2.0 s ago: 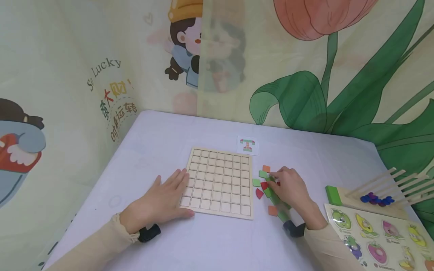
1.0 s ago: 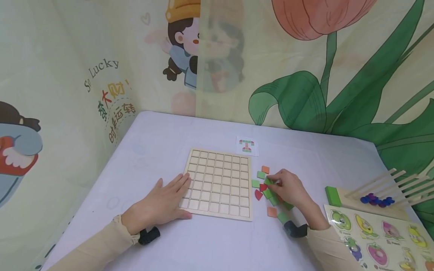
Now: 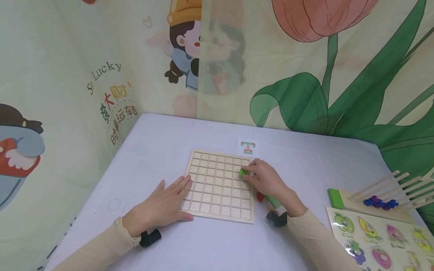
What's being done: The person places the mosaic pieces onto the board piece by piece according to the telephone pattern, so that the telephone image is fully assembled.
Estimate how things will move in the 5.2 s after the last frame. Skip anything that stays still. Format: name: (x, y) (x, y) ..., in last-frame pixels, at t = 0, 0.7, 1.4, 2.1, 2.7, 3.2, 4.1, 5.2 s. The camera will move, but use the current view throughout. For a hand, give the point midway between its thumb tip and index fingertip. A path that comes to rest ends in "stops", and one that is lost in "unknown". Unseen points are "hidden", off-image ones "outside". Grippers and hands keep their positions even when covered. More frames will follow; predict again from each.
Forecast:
red quarter-circle tile: (264, 189) (264, 189) (264, 189) (264, 189) (264, 189) (265, 188) (267, 187) (238, 167)
right hand: (241, 174) (235, 177) (240, 173) (266, 173) (262, 191) (261, 192) (262, 190) (234, 168)

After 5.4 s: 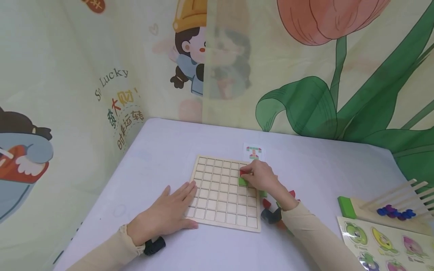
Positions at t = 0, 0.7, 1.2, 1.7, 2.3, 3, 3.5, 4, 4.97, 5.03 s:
light green square tile: (263, 194) (263, 194) (263, 194) (263, 194) (264, 193) (253, 183) (236, 172) stops
right hand: (239, 174) (239, 173) (262, 176) (266, 191) (263, 195) (252, 184) (234, 172) (233, 174) (250, 172) (256, 173)

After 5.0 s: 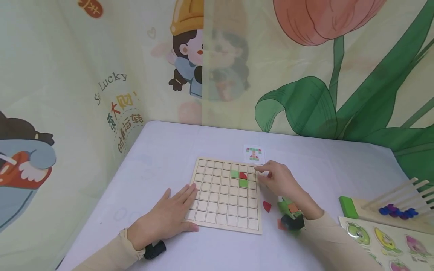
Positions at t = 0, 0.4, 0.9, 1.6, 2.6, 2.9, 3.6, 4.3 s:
light green square tile: (269, 183) (269, 183) (270, 184) (266, 181) (226, 172) stops
right hand: (256, 174) (276, 185) (269, 185) (264, 181) (225, 173) (224, 173) (233, 173) (286, 197)

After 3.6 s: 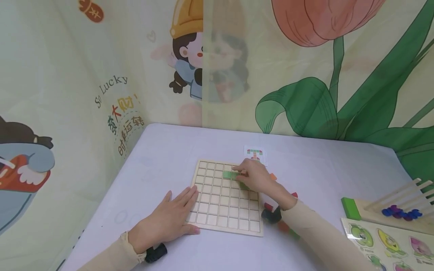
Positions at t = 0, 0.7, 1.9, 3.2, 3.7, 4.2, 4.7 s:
light green square tile: (289, 201) (289, 201) (285, 198) (272, 189) (233, 175) (220, 172) (219, 174)
right hand: (234, 174) (288, 198) (285, 201) (271, 191) (233, 177) (217, 173) (217, 174)

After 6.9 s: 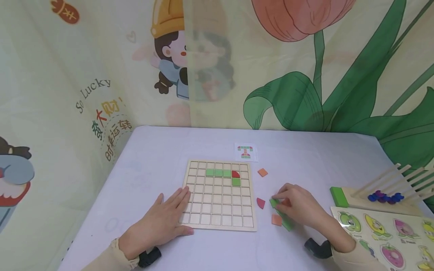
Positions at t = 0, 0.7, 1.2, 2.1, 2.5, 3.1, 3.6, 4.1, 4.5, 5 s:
red quarter-circle tile: (260, 203) (260, 203) (260, 203) (258, 192) (233, 177) (204, 170) (201, 172) stops
right hand: (273, 205) (271, 200) (259, 205) (257, 196) (229, 180) (203, 170) (199, 174) (202, 172) (217, 172) (256, 175)

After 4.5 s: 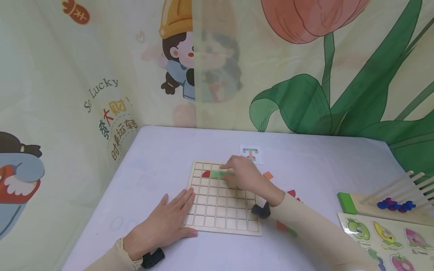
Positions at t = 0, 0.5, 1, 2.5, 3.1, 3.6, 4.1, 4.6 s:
green square tile: (280, 205) (280, 205) (280, 205) (280, 205) (279, 204) (268, 196) (225, 180) (206, 180)
right hand: (221, 174) (261, 178) (273, 179) (283, 205) (278, 207) (268, 198) (224, 183) (203, 180)

